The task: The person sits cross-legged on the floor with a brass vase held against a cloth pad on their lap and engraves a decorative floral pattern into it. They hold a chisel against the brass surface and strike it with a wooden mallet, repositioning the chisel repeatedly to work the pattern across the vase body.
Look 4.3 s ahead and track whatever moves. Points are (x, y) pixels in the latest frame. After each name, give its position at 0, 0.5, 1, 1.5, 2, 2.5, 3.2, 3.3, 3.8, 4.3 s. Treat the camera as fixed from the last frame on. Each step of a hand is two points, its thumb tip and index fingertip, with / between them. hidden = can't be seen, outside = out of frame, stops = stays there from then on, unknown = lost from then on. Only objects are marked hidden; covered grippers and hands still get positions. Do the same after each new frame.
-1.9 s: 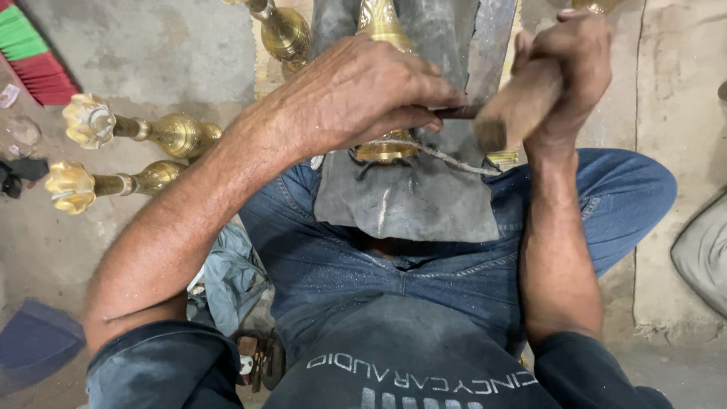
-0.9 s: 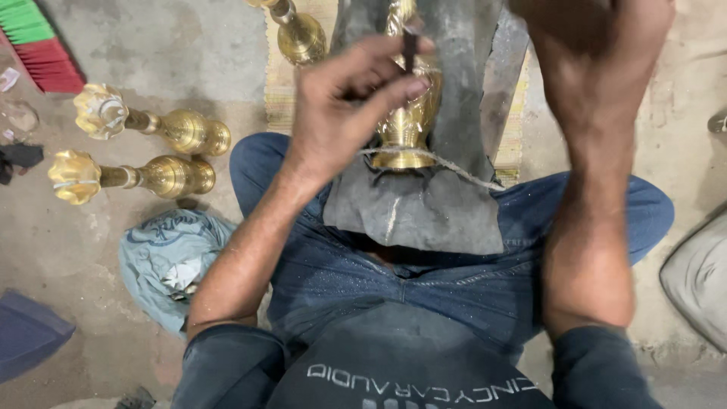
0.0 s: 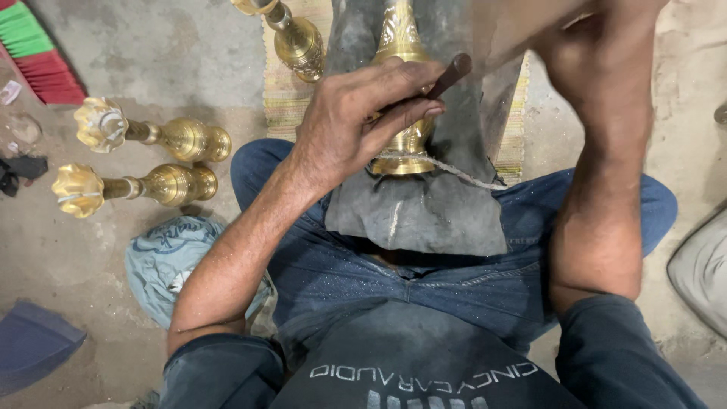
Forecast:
wooden mallet: (545, 18) (514, 22) (575, 22) (543, 26) (501, 33) (500, 36) (490, 36) (560, 33) (520, 29) (562, 35)
left hand: (434, 118)/(440, 73) (436, 112)/(440, 71) (434, 114)/(437, 76) (432, 113)/(439, 71) (429, 112)/(432, 76) (427, 115)/(431, 81) (427, 113)/(427, 78) (425, 116)/(428, 80) (429, 110)/(429, 70) (424, 113)/(425, 76)
right hand: (542, 22)/(562, 8) (543, 33)/(563, 37) (540, 35)/(561, 34) (560, 37)/(566, 39) (550, 34)/(563, 33) (549, 39)/(562, 31) (543, 43)/(559, 34) (548, 42)/(561, 35) (546, 43)/(573, 60) (550, 51)/(566, 35)

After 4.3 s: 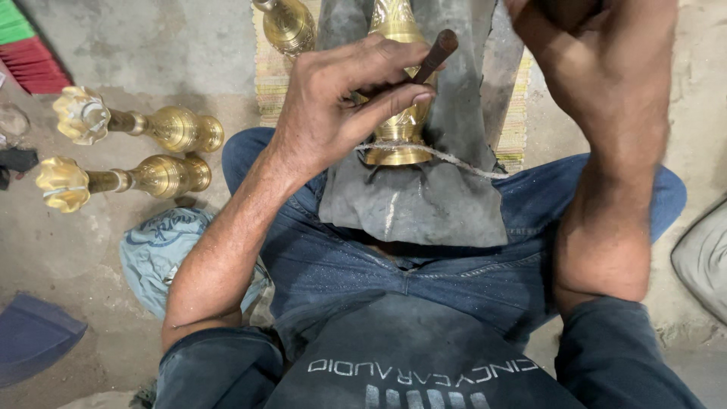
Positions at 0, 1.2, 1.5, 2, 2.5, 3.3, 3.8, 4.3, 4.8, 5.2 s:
dark metal chisel: (420, 76) (417, 69) (418, 70) (416, 70) (416, 71) (415, 66) (414, 72) (478, 181) (428, 99) (415, 63)
wooden mallet: (568, 11) (593, 9) (498, 18) (509, 15) (516, 5) (558, 21) (504, 23) (419, 22) (423, 15) outside
engraved brass vase: (396, 77) (396, 77) (396, 77) (396, 77) (396, 77) (396, 77) (396, 77) (393, 69) (392, 63) (401, 75)
left hand: (420, 98)/(420, 58) (421, 96)/(425, 52) (416, 97)/(420, 58) (417, 96)/(419, 52) (418, 93)/(419, 54) (418, 92)/(419, 50) (415, 97)/(414, 58) (467, 186)/(490, 163) (448, 134)/(450, 101) (423, 84)/(416, 39)
right hand: (555, 29)/(573, 12) (558, 23)/(580, 27) (554, 24)/(573, 30) (556, 30)/(580, 41) (556, 29)/(582, 39) (551, 34)/(580, 35) (554, 36)/(585, 33) (401, 91)/outside (410, 86)/outside (460, 22)/(483, 1)

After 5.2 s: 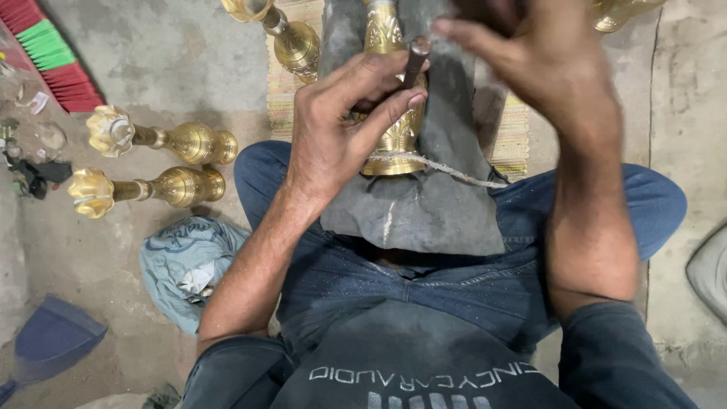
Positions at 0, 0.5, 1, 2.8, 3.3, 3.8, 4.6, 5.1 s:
dark metal chisel: (409, 80) (411, 75) (410, 76) (400, 65) (394, 67) (388, 71) (379, 79) (373, 83)
wooden mallet: (494, 11) (531, 14) (545, 24) hidden hidden hidden (335, 26) (369, 31)
left hand: (417, 98)/(409, 58) (419, 95)/(413, 53) (419, 98)/(411, 59) (410, 86)/(401, 48) (407, 85)/(395, 47) (402, 86)/(386, 53) (395, 92)/(376, 59) (391, 92)/(368, 61)
right hand: (454, 41)/(477, 20) (544, 28)/(557, 17) (545, 49)/(565, 38) unknown

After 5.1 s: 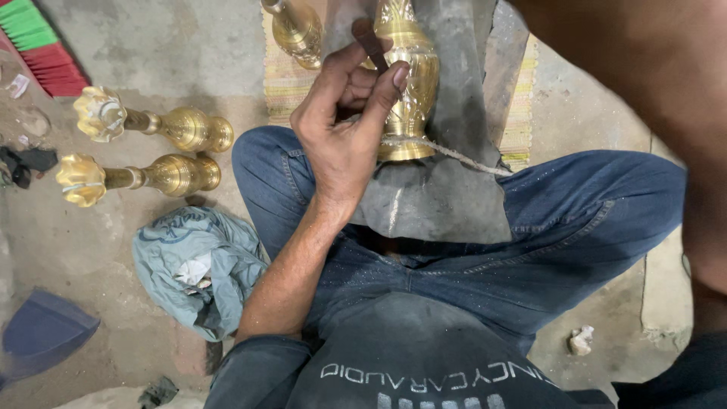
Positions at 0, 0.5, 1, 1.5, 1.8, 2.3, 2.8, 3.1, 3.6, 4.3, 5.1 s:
dark metal chisel: (381, 65) (381, 64) (395, 74) (409, 78) (412, 77) (377, 72) (375, 71) (378, 72) (377, 73) stops
wooden mallet: (377, 9) (412, 15) (438, 21) (589, 19) hidden hidden hidden hidden (354, 12) (376, 14) (419, 23)
left hand: (398, 75)/(376, 41) (396, 80)/(373, 55) (408, 98)/(395, 73) (417, 99)/(407, 60) (421, 95)/(405, 52) (394, 84)/(375, 66) (395, 87)/(378, 69) (396, 86)/(378, 65) (394, 87)/(376, 63) (398, 88)/(376, 79) (398, 89)/(370, 63)

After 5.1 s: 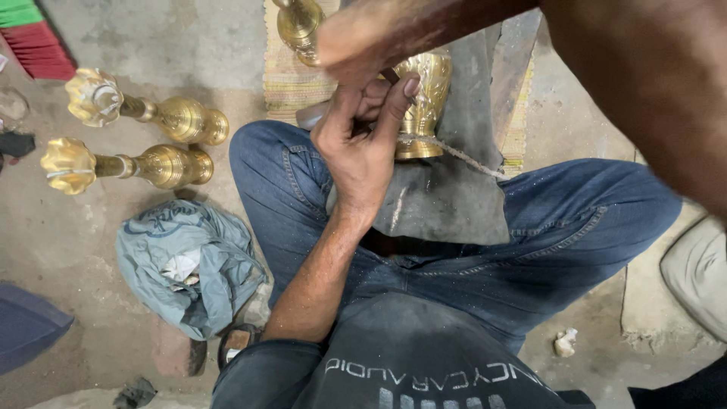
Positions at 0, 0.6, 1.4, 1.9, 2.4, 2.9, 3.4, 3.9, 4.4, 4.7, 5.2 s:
dark metal chisel: (391, 76) (387, 74) (389, 79) (387, 75) (385, 76) (389, 83) (387, 79) (318, 65) (422, 27) (425, 34) (427, 31)
wooden mallet: (432, 25) (411, 24) (383, 23) (395, 26) (408, 29) (413, 40) (394, 16) outside outside outside outside
left hand: (406, 89)/(380, 62) (404, 89)/(383, 65) (405, 90)/(383, 68) (404, 89)/(379, 61) (400, 89)/(384, 68) (404, 94)/(385, 72) (403, 94)/(378, 75) (350, 77)/(332, 51) (427, 51)/(421, 11) (431, 63)/(423, 24) (435, 56)/(429, 13)
right hand: (529, 65)/(558, 53) (528, 68)/(560, 54) (524, 70)/(552, 53) (525, 66)/(556, 45) (523, 71)/(554, 47) (515, 78)/(545, 51) (511, 74)/(543, 45) outside outside outside outside

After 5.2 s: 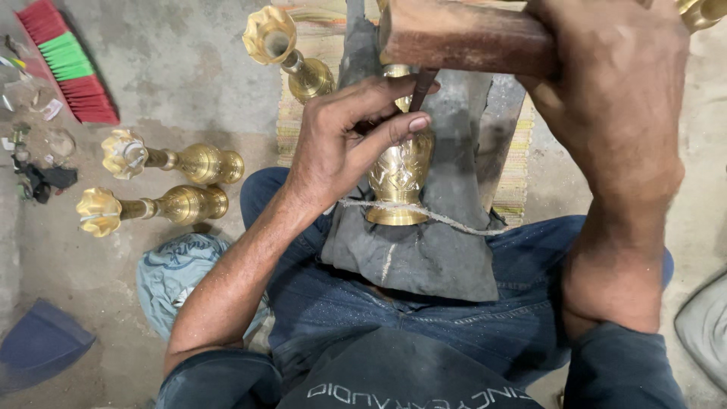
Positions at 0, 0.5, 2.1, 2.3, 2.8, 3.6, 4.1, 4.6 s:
dark metal chisel: (416, 105) (420, 103) (413, 76) (410, 75) (411, 76) (414, 80) stops
wooden mallet: (488, 40) (494, 37) (487, 2) (527, 5) (475, 15) (467, 21) (518, 21) (517, 30)
left hand: (423, 126)/(418, 88) (427, 124)/(420, 85) (423, 94)/(418, 60) (421, 92)/(412, 59) (419, 96)/(411, 64) (421, 99)/(418, 64) (423, 98)/(424, 62) (422, 100)/(424, 63)
right hand: (521, 56)/(549, 20) (518, 35)/(545, 7) (509, 8)/(521, 10) (501, 29)/(512, 18) (498, 39)/(518, 36) (498, 40)/(514, 29) (500, 41)/(522, 35) (499, 42)/(527, 36)

